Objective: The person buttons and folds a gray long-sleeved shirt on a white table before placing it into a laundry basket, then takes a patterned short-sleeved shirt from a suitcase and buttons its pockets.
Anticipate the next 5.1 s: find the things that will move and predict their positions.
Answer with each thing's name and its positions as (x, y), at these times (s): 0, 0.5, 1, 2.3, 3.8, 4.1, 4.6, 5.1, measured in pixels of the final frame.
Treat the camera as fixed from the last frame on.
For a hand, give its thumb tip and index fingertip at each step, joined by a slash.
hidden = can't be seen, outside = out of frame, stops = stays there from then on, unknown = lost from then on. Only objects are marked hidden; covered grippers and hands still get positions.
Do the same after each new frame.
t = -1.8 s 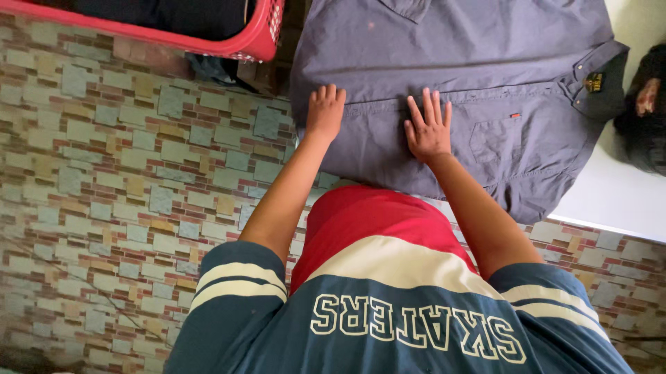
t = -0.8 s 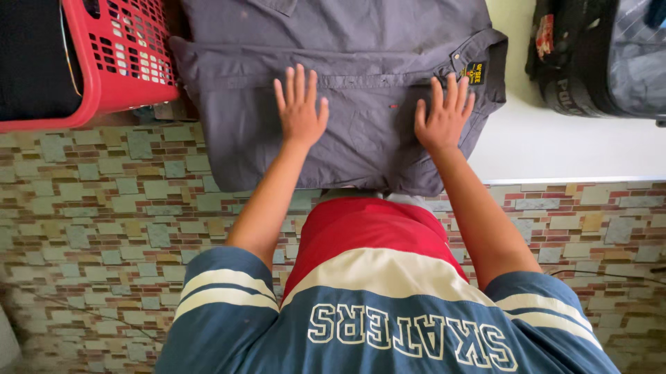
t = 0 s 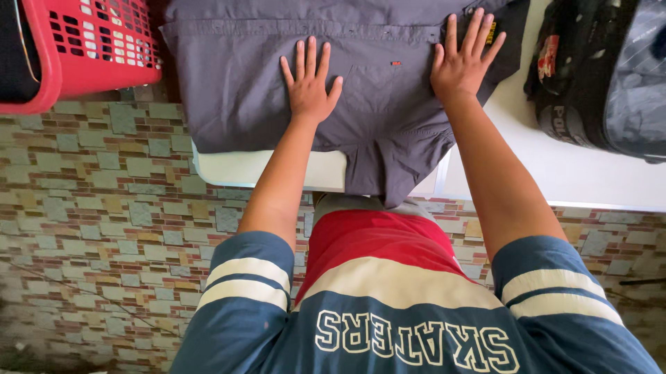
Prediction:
gray long-sleeved shirt: (349, 47) (330, 61) (323, 65) (321, 82) (320, 75) (321, 73) (334, 76) (373, 91)
left hand: (340, 78)/(325, 43) (399, 155)/(396, 142) (406, 168)/(405, 163) (399, 148)/(384, 143) (367, 153)/(348, 154) (358, 150)/(345, 151) (388, 112)/(391, 77) (390, 41)/(400, 38)
right hand: (438, 49)/(453, 16) (429, 155)/(464, 138) (430, 162)/(420, 141) (388, 168)/(417, 114) (399, 140)/(418, 126) (408, 149)/(421, 140) (426, 157)/(439, 149) (481, 143)/(488, 137)

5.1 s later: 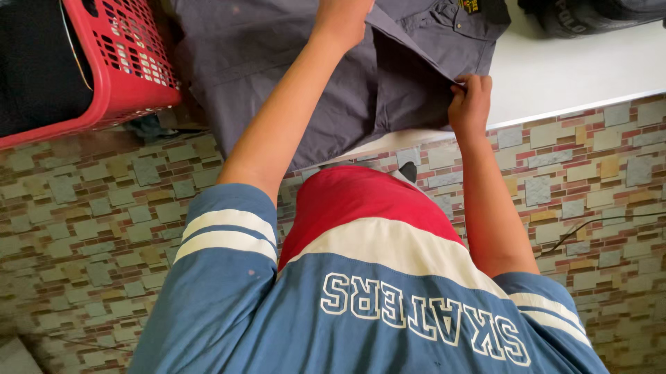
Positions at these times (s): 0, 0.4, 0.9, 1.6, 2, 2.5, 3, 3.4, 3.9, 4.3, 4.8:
gray long-sleeved shirt: (349, 62) (333, 58) (312, 66) (314, 53) (311, 25) (316, 19) (310, 25) (303, 29) (291, 33) (289, 33) (307, 32)
left hand: (355, 13)/(363, 8) (318, 41)/(322, 34) (265, 140)/(269, 133) (274, 137)/(266, 128) (263, 96)/(261, 87) (266, 87)/(263, 84) (271, 92)/(256, 83) (337, 112)/(328, 110) (330, 74)/(322, 82) (334, 102)/(324, 102) (347, 91)/(345, 85)
right hand: (456, 92)/(459, 83) (441, 103)/(437, 93) (411, 117)/(403, 113) (411, 119)/(407, 97) (410, 93)/(405, 72) (421, 84)/(412, 69) (411, 91)/(411, 72) (393, 73)/(389, 74) (378, 66)/(378, 74) (393, 88)/(388, 77) (387, 94)/(367, 78)

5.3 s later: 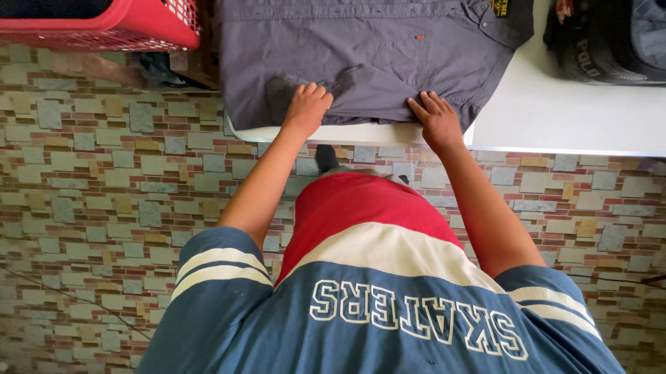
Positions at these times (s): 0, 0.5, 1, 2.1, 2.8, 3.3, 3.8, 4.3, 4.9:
gray long-sleeved shirt: (364, 36) (367, 38) (380, 40) (396, 34) (373, 22) (375, 12) (388, 4) outside outside
left hand: (322, 106)/(326, 105) (350, 102)/(342, 82) (344, 93)/(331, 85) (368, 130)/(371, 91) (322, 110)/(346, 86) (319, 102)/(341, 78) (365, 88)/(357, 66) outside outside
right hand: (431, 117)/(411, 99) (407, 112)/(408, 87) (399, 96)/(401, 73) (408, 131)/(413, 99) (437, 115)/(418, 93) (436, 110)/(421, 85) (449, 85)/(447, 78) outside outside

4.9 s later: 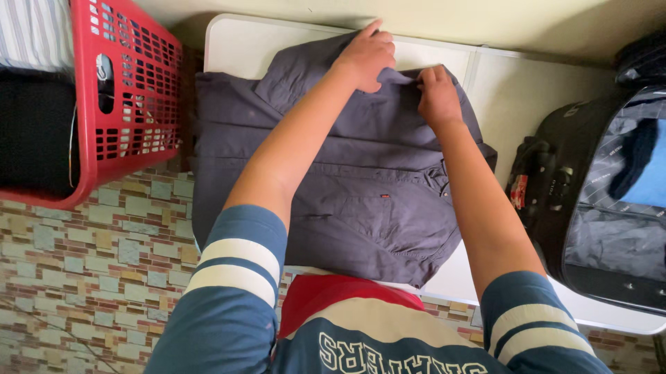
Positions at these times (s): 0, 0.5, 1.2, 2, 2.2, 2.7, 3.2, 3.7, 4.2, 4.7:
gray long-sleeved shirt: (338, 168) (339, 173) (344, 213) (349, 181) (349, 196) (345, 206) (355, 195) (339, 209) (335, 213) (342, 202)
left hand: (376, 85)/(385, 71) (315, 50)/(318, 25) (310, 207)/(292, 183) (300, 125)/(284, 99) (299, 144)/(280, 120) (299, 156)/(281, 130) (411, 102)/(431, 74) (391, 112)/(384, 97) (332, 205)/(330, 195) (367, 150)/(351, 144)
right hand: (423, 87)/(422, 81) (454, 71)/(461, 66) (423, 185)/(441, 162) (400, 124)/(415, 99) (401, 142)/(416, 116) (404, 155)/(423, 131) (430, 107)/(452, 83) (438, 124)/(437, 118) (443, 156)/(439, 150) (463, 133)/(473, 126)

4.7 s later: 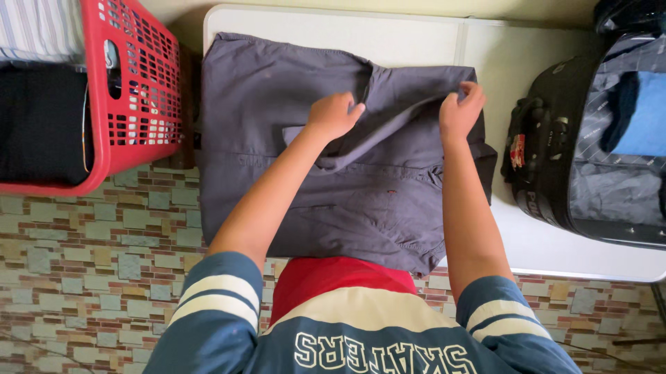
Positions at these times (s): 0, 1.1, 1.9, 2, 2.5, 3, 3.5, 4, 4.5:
gray long-sleeved shirt: (341, 164) (340, 160) (339, 154) (339, 153) (344, 156) (349, 151) (347, 143) (338, 157) (321, 164)
left hand: (364, 107)/(348, 105) (384, 137)/(376, 119) (306, 100)/(297, 89) (297, 87)/(286, 77) (274, 43)/(266, 42) (307, 60)/(292, 32) (339, 131)/(323, 104) (330, 157)/(316, 129) (330, 261)/(336, 224)
right hand: (454, 91)/(463, 84) (397, 120)/(394, 108) (421, 79)/(423, 81) (422, 67)/(425, 69) (413, 49)/(429, 49) (401, 74)/(418, 52) (402, 65)/(421, 42) (363, 215)/(376, 193) (351, 269)/(355, 238)

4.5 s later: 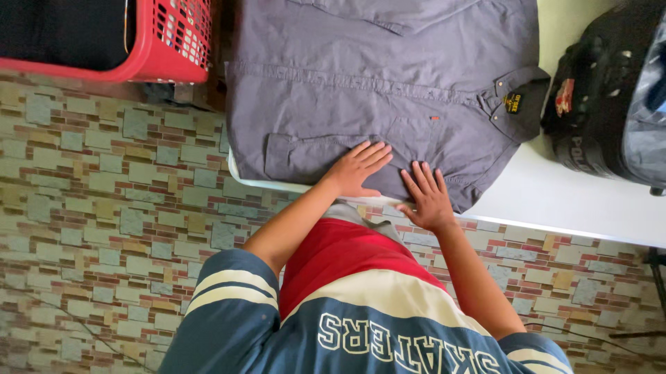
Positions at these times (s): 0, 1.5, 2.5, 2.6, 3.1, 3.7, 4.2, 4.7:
gray long-sleeved shirt: (380, 88) (367, 125) (396, 58) (392, 57) (391, 54) (383, 44) (394, 38) (386, 56)
left hand: (378, 193)/(388, 154) (286, 163)/(287, 155) outside outside (334, 7)/(325, 15) outside (400, 0)/outside (361, 54)/(347, 22)
right hand: (400, 201)/(407, 169) (469, 178)/(465, 165) (496, 11)/outside (482, 20)/outside (497, 29)/(496, 29) outside/(499, 5) (450, 14)/outside (438, 60)/(456, 37)

